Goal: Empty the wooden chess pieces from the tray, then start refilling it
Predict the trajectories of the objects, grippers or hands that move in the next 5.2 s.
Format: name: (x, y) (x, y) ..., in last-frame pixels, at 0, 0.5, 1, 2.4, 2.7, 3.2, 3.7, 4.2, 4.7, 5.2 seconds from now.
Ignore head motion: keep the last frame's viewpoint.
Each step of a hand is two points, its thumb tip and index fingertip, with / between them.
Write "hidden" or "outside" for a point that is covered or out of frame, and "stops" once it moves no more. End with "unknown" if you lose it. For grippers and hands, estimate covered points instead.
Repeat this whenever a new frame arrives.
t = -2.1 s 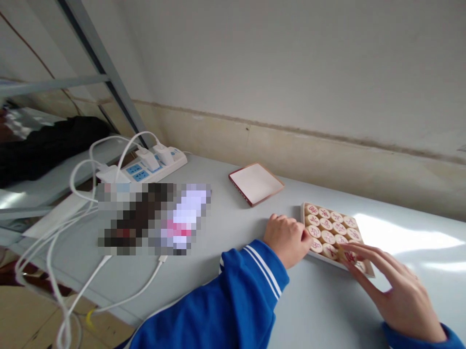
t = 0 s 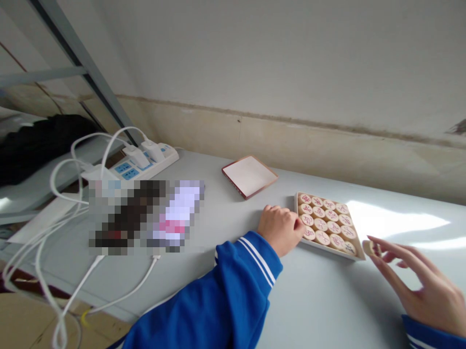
round wooden chess piece: (369, 248) (359, 248) (356, 247) stops
right hand: (375, 257)/(370, 238) (367, 258)/(360, 239) (365, 259)/(358, 238) (364, 257)/(356, 239) (363, 256)/(357, 241) (363, 258)/(357, 240) (362, 259)/(357, 240) (362, 259)/(355, 240) (362, 259)/(356, 241) (369, 257)/(366, 246)

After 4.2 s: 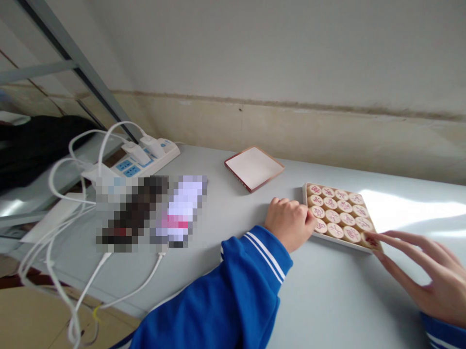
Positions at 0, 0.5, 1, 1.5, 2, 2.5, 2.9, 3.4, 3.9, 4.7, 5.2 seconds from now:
Chinese chess box lid: (254, 169) (254, 169) (254, 169) (254, 169) (254, 169) (254, 169) (254, 169) (254, 169) (254, 169) outside (397, 221)
left hand: (309, 213)/(304, 220) (309, 213)/(304, 220) (310, 213)/(303, 220) (310, 214)/(303, 220) (309, 213)/(304, 221) (309, 213)/(303, 220) (309, 213)/(303, 220) (310, 213)/(304, 221) (302, 196)/(295, 194) (429, 226)/(409, 215) unknown
right hand: (380, 253)/(372, 232) (381, 252)/(373, 234) (389, 250)/(385, 239) (390, 251)/(388, 243) (390, 251)/(388, 244) (387, 250)/(392, 244) (388, 249)/(393, 243) (391, 249)/(392, 241) (398, 249)/(394, 242) (459, 259)/outside (415, 243)/(439, 211)

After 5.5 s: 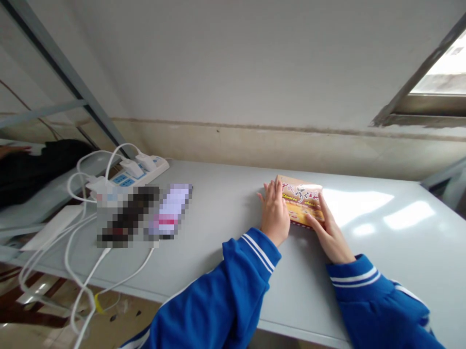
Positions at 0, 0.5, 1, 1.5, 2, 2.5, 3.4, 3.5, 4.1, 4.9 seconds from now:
Chinese chess box lid: (301, 202) (293, 203) (289, 200) (289, 201) (288, 200) (288, 200) (288, 200) (288, 200) (289, 199) (304, 189)
left hand: (281, 201)/(281, 180) (275, 199)/(275, 183) (274, 198)/(274, 183) (274, 198)/(273, 184) (277, 196)/(267, 183) (277, 195)/(264, 183) (277, 195)/(266, 188) (277, 195)/(266, 188) (277, 195)/(268, 187) (287, 196)/(279, 173)
right hand: (308, 215)/(320, 192) (297, 220)/(305, 194) (293, 217)/(301, 192) (292, 216)/(300, 194) (295, 215)/(302, 192) (296, 213)/(303, 192) (298, 212)/(309, 194) (298, 212)/(309, 193) (299, 209)/(307, 192) (309, 213)/(335, 186)

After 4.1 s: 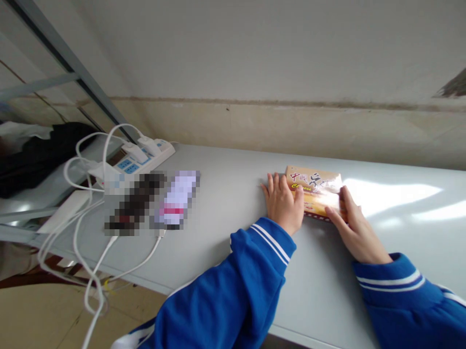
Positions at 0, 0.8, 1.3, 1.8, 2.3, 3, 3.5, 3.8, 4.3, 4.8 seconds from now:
Chinese chess box lid: (315, 192) (348, 182) (305, 150) (249, 161) (241, 164) stops
round wooden chess piece: hidden hidden (329, 181) (329, 181) (329, 181) (330, 184) (333, 184) (344, 180) (360, 184) (360, 184)
round wooden chess piece: hidden hidden (332, 193) (332, 193) (332, 193) (332, 193) (332, 193) (332, 193) (332, 193) (353, 192)
left hand: (299, 186)/(287, 175) (318, 190)/(309, 159) (303, 180)/(323, 160) (267, 169)/(277, 155) (280, 170)/(290, 161) (284, 175)/(296, 166) (286, 174)/(298, 167) (287, 175)/(298, 168) (288, 175)/(299, 172) (290, 174)/(300, 171)
right hand: (326, 204)/(337, 183) (343, 211)/(388, 178) (336, 212)/(369, 178) (333, 210)/(352, 181) (353, 189)/(360, 173) (334, 184)/(328, 180) (333, 187)/(334, 183) (347, 180)/(347, 178) (348, 185)/(346, 179) (340, 194)/(342, 191)

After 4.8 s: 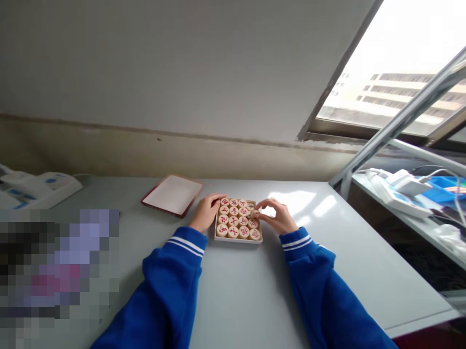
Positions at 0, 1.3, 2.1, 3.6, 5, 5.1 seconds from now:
round wooden chess piece: (253, 224) (274, 209) hidden hidden hidden hidden
right hand: (254, 213)/(257, 209) (271, 212)/(277, 208) (257, 236)/(260, 227) (315, 206)/(313, 191) (253, 215)/(245, 205) (244, 217)/(238, 210)

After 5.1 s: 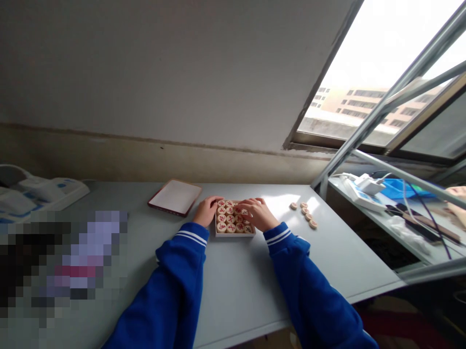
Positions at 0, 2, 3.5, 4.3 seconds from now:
left hand: (216, 201)/(223, 199) (214, 204)/(223, 201) (221, 202)/(221, 195) (224, 207)/(222, 197)
right hand: (239, 214)/(233, 208) (272, 219)/(269, 208) (233, 213)/(232, 209) (230, 206)/(229, 201)

